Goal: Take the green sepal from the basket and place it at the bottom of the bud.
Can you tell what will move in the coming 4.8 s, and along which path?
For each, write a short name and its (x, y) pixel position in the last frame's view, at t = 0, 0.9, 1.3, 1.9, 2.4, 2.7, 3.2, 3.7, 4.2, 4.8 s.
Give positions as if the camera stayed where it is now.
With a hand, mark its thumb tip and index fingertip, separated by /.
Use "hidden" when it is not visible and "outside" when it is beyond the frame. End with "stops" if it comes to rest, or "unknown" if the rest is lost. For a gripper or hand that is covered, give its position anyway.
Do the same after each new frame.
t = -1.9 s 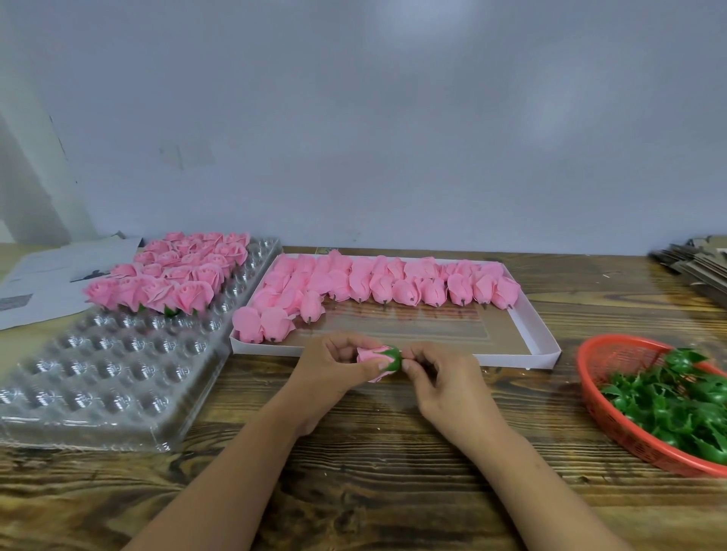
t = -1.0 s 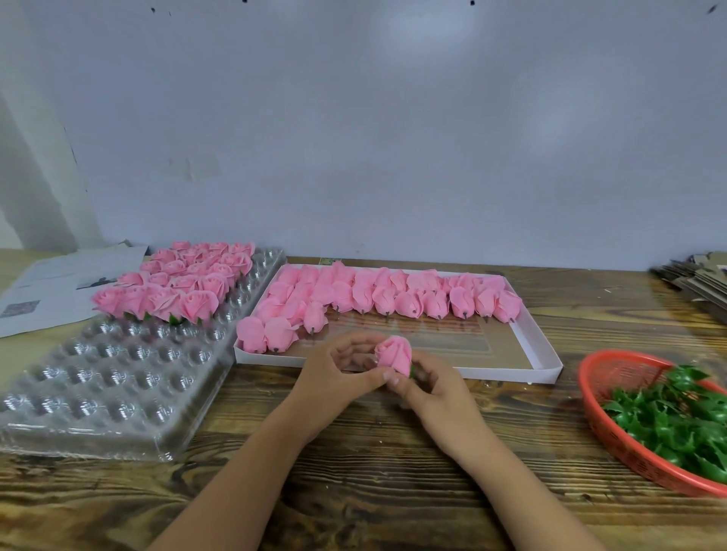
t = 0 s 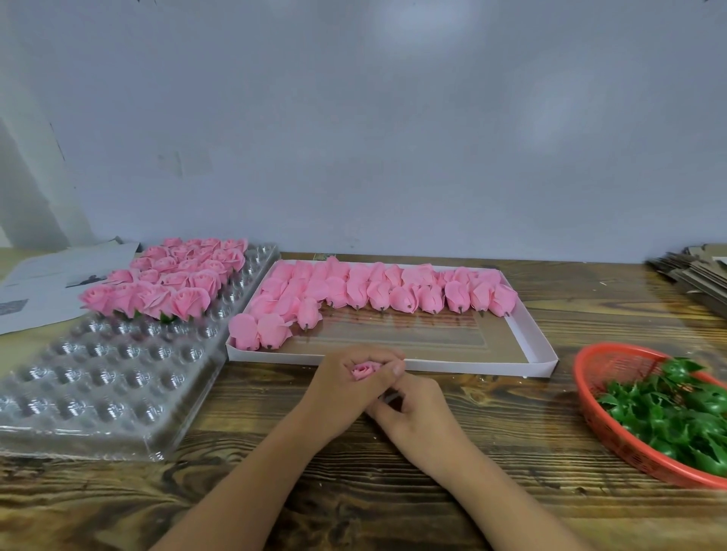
pink rose with green sepal: (366, 371) (364, 373) (377, 362) (378, 370) (375, 370) (381, 364) (389, 353) (366, 370) (385, 359) (376, 351)
left hand: (397, 365)/(409, 360) (400, 358)/(409, 361) (408, 373)/(402, 344) (389, 352)/(402, 348) (370, 330)/(395, 327) (363, 330)/(401, 341) (360, 328)/(396, 342) (396, 369)/(403, 364) (412, 383)/(410, 353) (388, 367)/(390, 340)
right hand: (359, 396)/(349, 382) (358, 400)/(357, 391) (372, 385)/(384, 403) (363, 387)/(370, 397) (360, 391)/(369, 396) (366, 383)/(369, 381) (372, 373)/(373, 369) (359, 394)/(362, 386) (369, 381)/(375, 366) (358, 391)/(376, 360)

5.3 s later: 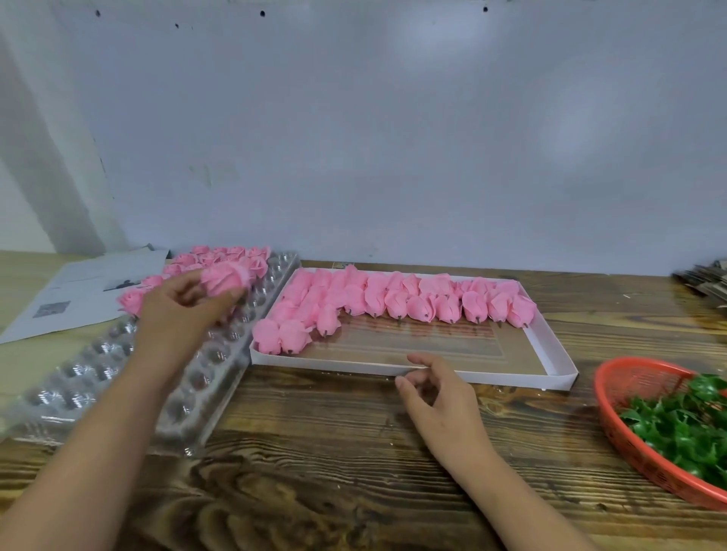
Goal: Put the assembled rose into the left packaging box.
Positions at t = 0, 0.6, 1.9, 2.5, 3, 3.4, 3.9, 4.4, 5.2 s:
pink rose with green sepal: (225, 279) (107, 316) (114, 317) (123, 319) stops
left hand: (240, 291)/(224, 274) (131, 318)/(113, 315) (133, 324)/(112, 328) (144, 319)/(126, 339) (136, 326)/(120, 341) (137, 328)/(121, 342) (137, 331)/(110, 331) (269, 319)/(276, 302) (366, 364)/(366, 370)

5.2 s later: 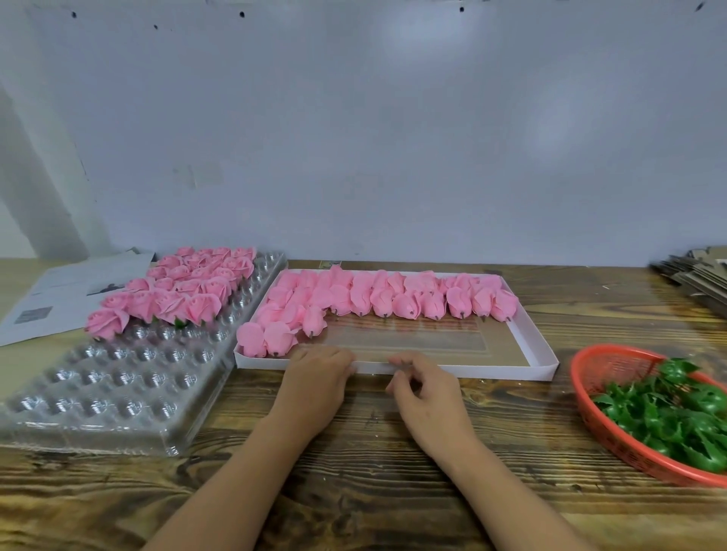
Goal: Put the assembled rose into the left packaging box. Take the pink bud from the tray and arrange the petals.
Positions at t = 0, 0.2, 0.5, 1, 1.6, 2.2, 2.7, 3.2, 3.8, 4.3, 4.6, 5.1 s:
pink rose bud: (503, 304) (503, 304) (503, 304) (486, 297) (488, 299) (488, 298) (504, 299) (474, 302) (394, 322) (374, 325) (371, 330) (359, 339)
left hand: (351, 360)/(352, 366) (353, 361)/(355, 360) (346, 377)/(352, 370) (343, 372)/(351, 364) (346, 369)/(353, 360) (347, 369)/(352, 367) (348, 369)/(354, 364) (349, 370)/(355, 365) (399, 342)/(402, 338) (409, 322)/(414, 320) (410, 336)/(413, 354) (398, 329)/(412, 324)
right hand: (394, 370)/(383, 358) (394, 370)/(384, 358) (437, 331)/(433, 315) (488, 307)/(494, 314) (502, 318)/(504, 312) (502, 317)/(501, 312) (509, 305)/(514, 311) (468, 306)/(479, 296) (392, 341)/(406, 320) (374, 349)/(377, 325) (378, 357)/(372, 334) (372, 365)/(359, 352)

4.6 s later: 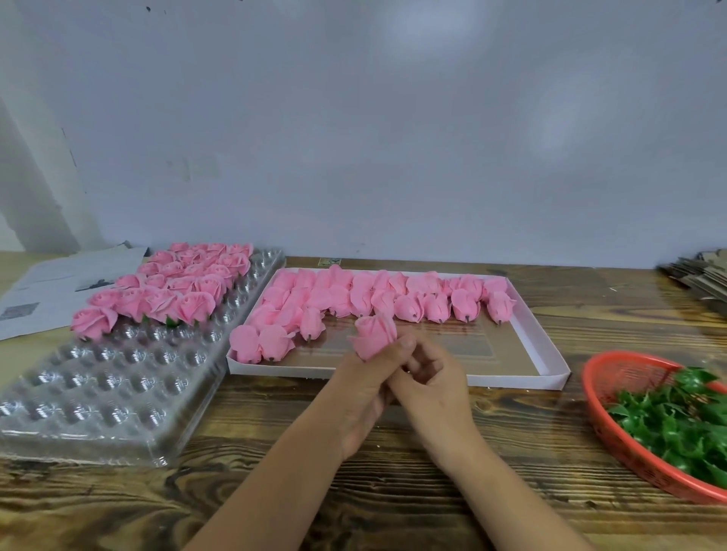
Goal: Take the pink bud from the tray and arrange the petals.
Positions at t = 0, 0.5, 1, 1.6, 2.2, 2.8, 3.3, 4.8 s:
pink rose bud: (375, 335) (362, 345) (364, 352) (360, 354) (388, 346) (398, 357) (397, 355) (385, 344)
left hand: (416, 343)/(419, 361) (404, 336)/(417, 329) (395, 321)/(417, 334) (370, 313)/(402, 327) (400, 322)/(408, 325) (407, 364)/(407, 342) (407, 368)/(407, 339) (384, 341)/(386, 329)
right hand: (381, 363)/(376, 339) (375, 374)/(361, 358) (375, 355)/(364, 370) (362, 380)/(373, 342) (391, 352)/(390, 330) (402, 347)/(396, 348) (402, 345)/(396, 346) (638, 405)/(605, 391)

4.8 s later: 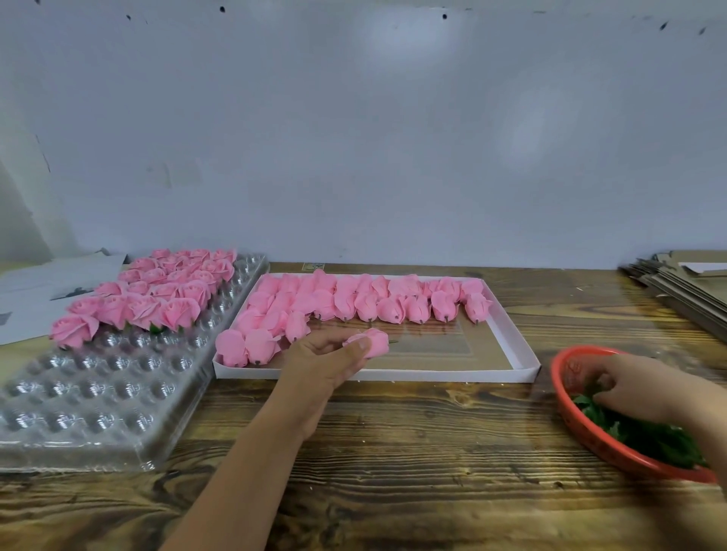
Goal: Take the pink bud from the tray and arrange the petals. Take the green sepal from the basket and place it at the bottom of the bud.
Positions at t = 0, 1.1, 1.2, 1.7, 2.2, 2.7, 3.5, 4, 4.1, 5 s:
green plastic sepal: hidden hidden hidden hidden hidden hidden (640, 366) (634, 332) (607, 313) (403, 366)
right hand: (599, 393)/(571, 382) (614, 370)/(586, 368) (590, 364)/(596, 375) (615, 431)/(581, 406) (615, 405)/(604, 387) (621, 380)/(607, 380) (650, 377)/(614, 368) (621, 343)/(613, 320) (619, 326)/(592, 300) (411, 367)/(406, 346)

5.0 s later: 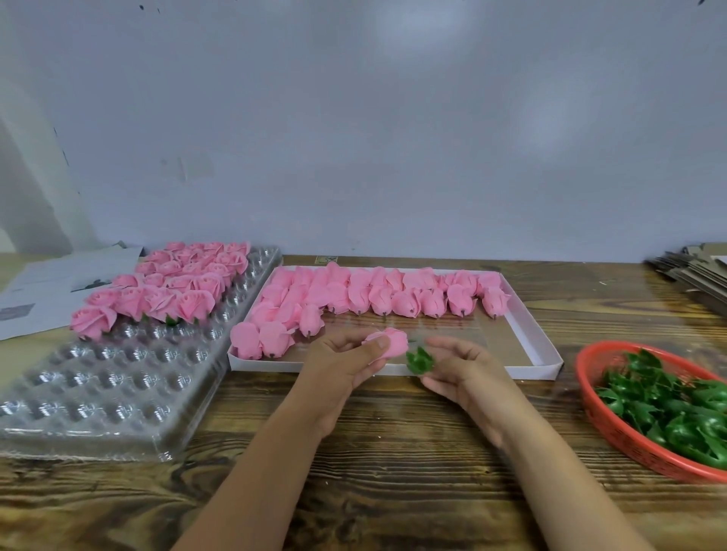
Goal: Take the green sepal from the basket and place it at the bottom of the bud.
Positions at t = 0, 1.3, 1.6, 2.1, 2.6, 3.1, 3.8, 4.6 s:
pink rose bud: (386, 343) (396, 353) (388, 347) (393, 352) (393, 354) (392, 353) (392, 359) (392, 365)
green plastic sepal: (419, 361) (420, 357) (431, 345) (417, 348) (413, 350) (409, 352) (407, 359) (409, 370)
left hand: (386, 340)/(389, 333) (393, 347)/(404, 340) (386, 343)/(394, 335) (392, 349)/(396, 343) (396, 350)/(401, 344) (399, 351)/(401, 343) (403, 355)/(405, 347) (405, 364)/(405, 355)
right hand: (428, 361)/(422, 341) (419, 363)/(404, 337) (430, 352)/(426, 325) (411, 359)/(414, 329) (410, 366)/(410, 334) (417, 353)/(414, 347) (417, 360)/(414, 356) (396, 386)/(391, 345)

